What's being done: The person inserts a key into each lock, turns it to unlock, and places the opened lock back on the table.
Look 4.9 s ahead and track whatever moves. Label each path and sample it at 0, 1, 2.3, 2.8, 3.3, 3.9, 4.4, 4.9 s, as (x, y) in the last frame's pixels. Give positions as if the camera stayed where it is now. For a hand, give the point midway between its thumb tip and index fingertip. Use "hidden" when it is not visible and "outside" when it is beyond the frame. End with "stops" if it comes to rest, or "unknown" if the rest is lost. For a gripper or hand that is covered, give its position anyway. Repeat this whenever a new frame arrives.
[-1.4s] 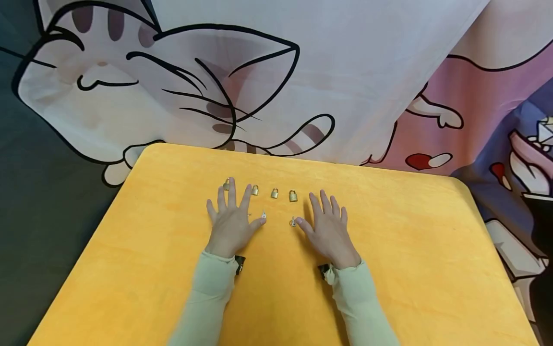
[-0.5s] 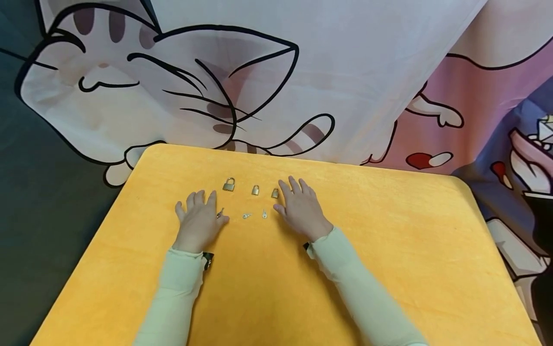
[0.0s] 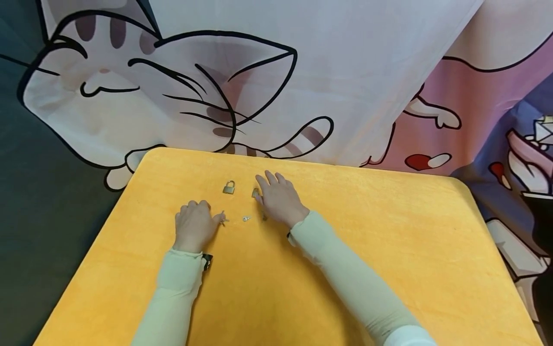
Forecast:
large brass padlock: (229, 188) (229, 188) (228, 188) (230, 188) (232, 188) (237, 185) (245, 184) (248, 185)
bunch of silver keys: (223, 218) (223, 218) (223, 218) (224, 217) (225, 215) (224, 205) (227, 198) (236, 195)
left hand: (215, 217) (217, 218) (218, 216) (218, 218) (218, 213) (220, 208) (223, 199) (231, 195)
right hand: (255, 186) (225, 181) (226, 187) (227, 186) (227, 187) (230, 185) (237, 184) (242, 184)

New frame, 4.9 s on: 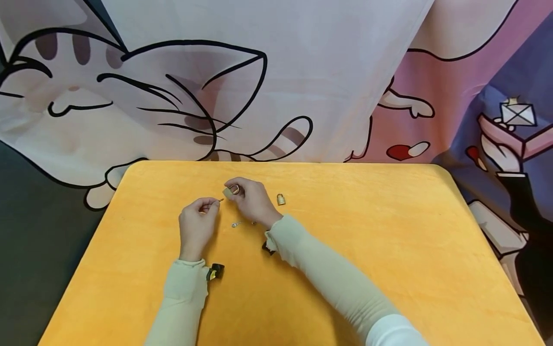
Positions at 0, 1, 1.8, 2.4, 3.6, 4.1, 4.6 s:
large brass padlock: (230, 191) (252, 193) (262, 194) (261, 197) (263, 200) stops
bunch of silver keys: (219, 202) (236, 201) (249, 201) (250, 203) (251, 204) (253, 207) (254, 208)
left hand: (215, 202) (235, 199) (248, 199) (250, 202) (250, 202) (251, 205) (251, 206)
right hand: (225, 190) (251, 191) (260, 192) (260, 194) (261, 199) stops

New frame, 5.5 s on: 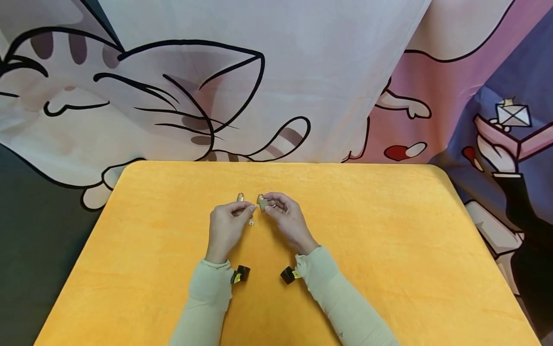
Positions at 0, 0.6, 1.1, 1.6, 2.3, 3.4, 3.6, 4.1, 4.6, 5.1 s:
bunch of silver keys: (253, 210) (256, 207) (256, 210) (255, 213) (257, 213) (259, 220) stops
left hand: (253, 208) (256, 207) (256, 209) (254, 209) (257, 210) (259, 216) stops

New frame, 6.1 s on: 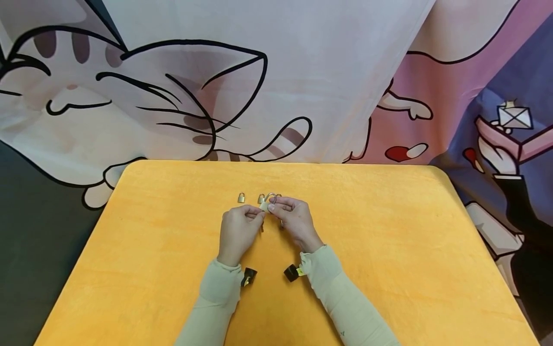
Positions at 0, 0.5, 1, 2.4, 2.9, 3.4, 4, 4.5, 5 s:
large brass padlock: (266, 205) (265, 205) (265, 205) (264, 206) (263, 206) (258, 205) (235, 200) (222, 196) (212, 193)
bunch of silver keys: (262, 219) (261, 220) (262, 222) (257, 215) (256, 216) (251, 214) (228, 208) (215, 204) (207, 199)
left hand: (263, 214) (263, 214) (262, 215) (264, 208) (262, 209) (256, 209) (233, 203) (218, 199) (208, 197)
right hand: (268, 203) (267, 204) (268, 204) (266, 204) (265, 205) (263, 206) (251, 202) (243, 197) (239, 193)

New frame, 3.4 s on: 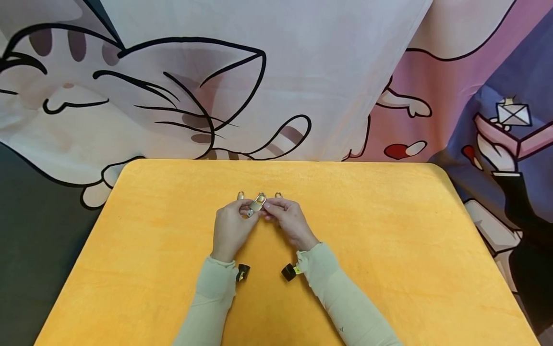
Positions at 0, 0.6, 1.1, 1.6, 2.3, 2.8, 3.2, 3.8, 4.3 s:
large brass padlock: (257, 204) (234, 199) (221, 195) (211, 192) stops
bunch of silver keys: (251, 212) (227, 207) (214, 203) (206, 198) hidden hidden hidden hidden (208, 203)
left hand: (256, 207) (232, 201) (217, 198) (208, 196) (206, 199) (204, 203) (204, 203) (218, 210) (232, 222)
right hand: (262, 204) (250, 201) (243, 195) (239, 192) stops

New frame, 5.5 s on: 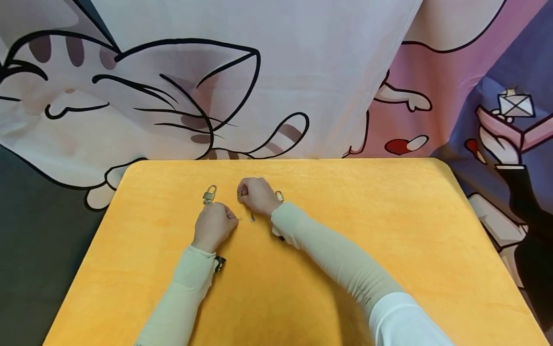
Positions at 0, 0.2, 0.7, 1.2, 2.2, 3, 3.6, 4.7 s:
small brass padlock: (241, 194) (242, 191) (261, 185) (269, 187) (281, 196) stops
small silver key: (239, 219) (238, 214) (238, 202) (255, 196) (272, 200) stops
left hand: (233, 223) (231, 219) (235, 205) (253, 196) (269, 200) (272, 201) stops
right hand: (238, 197) (240, 194) (258, 186) (270, 185) (283, 193) stops

